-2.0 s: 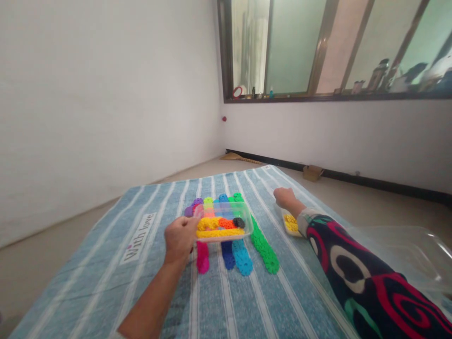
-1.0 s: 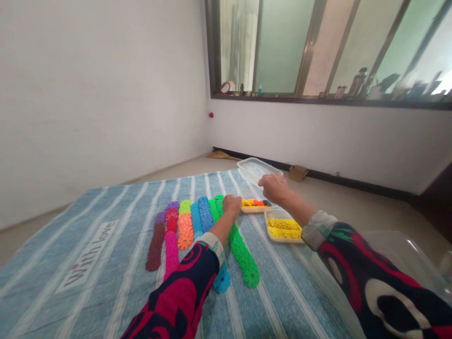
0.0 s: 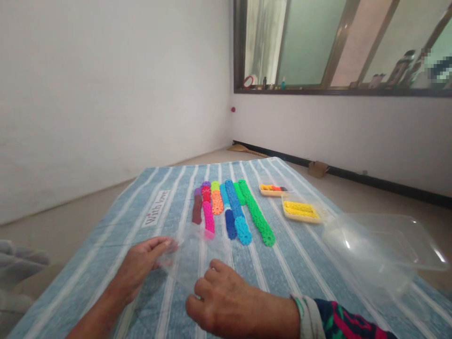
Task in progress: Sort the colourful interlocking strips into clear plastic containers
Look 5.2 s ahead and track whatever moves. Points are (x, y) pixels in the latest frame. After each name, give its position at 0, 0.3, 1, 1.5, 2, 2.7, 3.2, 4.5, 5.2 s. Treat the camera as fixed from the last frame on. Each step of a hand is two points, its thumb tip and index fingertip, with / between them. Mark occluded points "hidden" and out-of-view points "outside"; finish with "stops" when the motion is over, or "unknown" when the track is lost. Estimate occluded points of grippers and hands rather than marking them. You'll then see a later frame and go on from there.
small clear plastic container: (198, 260) (193, 279) (198, 278) stops
left hand: (176, 243)/(176, 242) (174, 250)/(174, 250) (205, 213)/(206, 217) (256, 202)/(251, 204) (254, 205)/(251, 201) (256, 206)/(253, 202) (254, 210)/(254, 212) (267, 233)/(266, 227) (266, 235)/(264, 231)
right hand: (197, 312)/(201, 314) (224, 296)/(221, 286) (273, 242)/(267, 230) (271, 241)/(265, 232) (270, 241)/(264, 231) (270, 241)/(265, 231) (270, 240)/(265, 232) (272, 238)/(268, 228) (269, 239)/(268, 226)

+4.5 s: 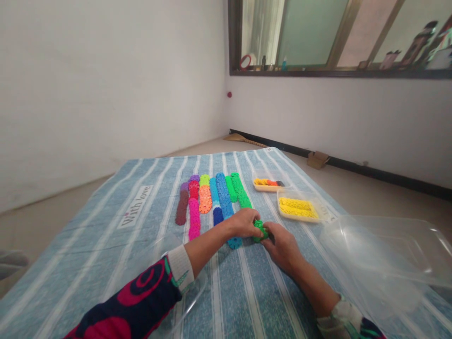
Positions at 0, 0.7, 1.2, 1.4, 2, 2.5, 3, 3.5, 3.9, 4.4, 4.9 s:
bunch of green interlocking pieces: (260, 230) (259, 232) (161, 280) (159, 291) (162, 294) (161, 301) (162, 300) (162, 297) (160, 295) (157, 292) (157, 292)
left hand: (259, 236)/(258, 228) (257, 240)/(255, 234) (159, 288)/(161, 282) (154, 300)/(160, 287) (158, 296)/(160, 285) (159, 302)/(159, 294) (157, 300)/(165, 285) (153, 299)/(167, 279) (152, 299)/(167, 270) (156, 293)/(157, 253) (159, 293)/(156, 255)
right hand: (264, 240)/(261, 229) (261, 243)/(260, 228) (243, 273)/(237, 262) (236, 279)/(229, 273) (238, 280)/(233, 277) (239, 280)/(233, 278) (238, 279)/(233, 278) (254, 232)/(249, 226) (252, 218)/(249, 202) (252, 218)/(249, 206) (253, 219)/(252, 208)

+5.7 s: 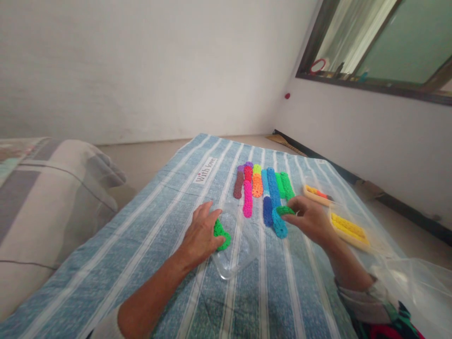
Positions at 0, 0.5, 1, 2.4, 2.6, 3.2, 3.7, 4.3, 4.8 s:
bunch of green interlocking pieces: (285, 211) (224, 253) (225, 254) (225, 254) (224, 250) stops
bunch of green interlocking pieces: (290, 197) (290, 197) (290, 197) (290, 197) (290, 197) (291, 199) (292, 201) (297, 202) (235, 251)
left hand: (220, 237)/(222, 213) (224, 240)/(223, 219) (217, 241)/(224, 222) (224, 251)/(226, 218) (220, 248)/(223, 215) (218, 245)/(220, 216) (220, 246)/(220, 217) (223, 250)/(223, 219) (226, 251)/(224, 220)
right hand: (283, 217)/(287, 214) (231, 256)/(228, 254) (228, 260)/(225, 244) (230, 251)/(221, 241) (248, 230)/(241, 219) (291, 206)/(292, 195) (292, 207)/(294, 200) (295, 207)/(296, 202) (241, 257)/(235, 255)

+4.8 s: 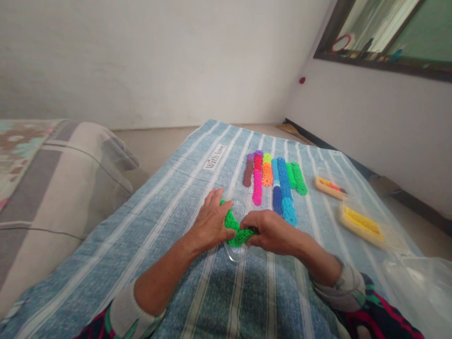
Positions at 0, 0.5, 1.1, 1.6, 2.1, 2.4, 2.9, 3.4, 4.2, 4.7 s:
bunch of green interlocking pieces: (244, 235) (238, 243) (237, 247) (237, 243) stops
bunch of green interlocking pieces: (302, 188) (302, 188) (302, 188) (302, 188) (299, 183) (299, 182) (299, 183) (299, 181) (300, 182) (286, 180)
left hand: (233, 235)/(232, 205) (234, 231)/(235, 207) (224, 208)/(225, 191) (222, 194)/(219, 190) (222, 194)/(220, 191) (222, 195)/(221, 193) stops
right hand: (250, 241)/(243, 238) (248, 248)/(239, 240) (241, 248)/(234, 236) (270, 203)/(265, 196) (297, 190)/(298, 178) (297, 190)/(297, 179) (299, 189)/(301, 183) (298, 185)/(301, 183) (299, 185)/(301, 182) (285, 185)/(286, 183)

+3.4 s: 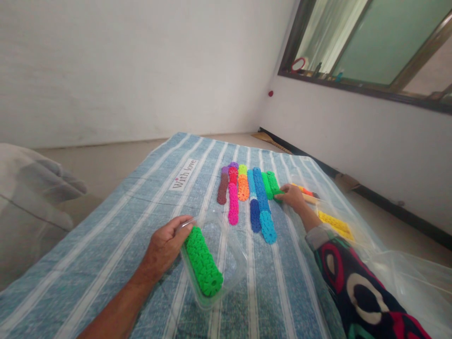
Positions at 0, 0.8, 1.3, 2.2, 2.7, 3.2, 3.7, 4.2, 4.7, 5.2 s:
bunch of green interlocking pieces: (278, 193) (279, 193) (263, 196) (210, 238) (212, 240) (214, 242) (212, 236) (210, 235) (211, 231) (208, 231)
left hand: (193, 225)/(193, 220) (193, 225)/(193, 220) (194, 227)/(195, 221) (196, 229)/(199, 223) (197, 230)/(198, 222) (197, 229)/(199, 225) (198, 230)/(199, 225) (198, 231)/(199, 223) (206, 236)/(200, 228) (205, 235)/(197, 235)
right hand: (277, 196)/(279, 194) (278, 197)/(279, 193) (262, 201)/(264, 199) (214, 227)/(209, 227) (213, 229)/(211, 232) (219, 247)/(215, 241) (219, 248)/(217, 245) (214, 234)/(214, 235) (215, 235)/(212, 217) (215, 238)/(206, 211)

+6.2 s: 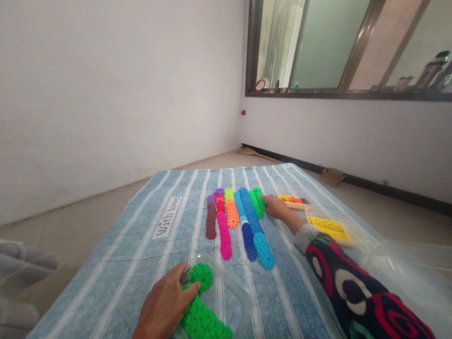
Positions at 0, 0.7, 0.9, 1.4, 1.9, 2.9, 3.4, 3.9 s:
bunch of green interlocking pieces: (262, 203) (263, 203) (264, 203) (231, 262) (212, 296) (215, 291) (215, 285) (215, 285)
right hand: (268, 208)/(263, 202) (267, 206)/(264, 201) (271, 206)/(266, 203) (238, 263)/(233, 263) (212, 288)/(211, 294) (218, 279)/(210, 275) (230, 251)/(226, 239) (264, 202)/(261, 199)

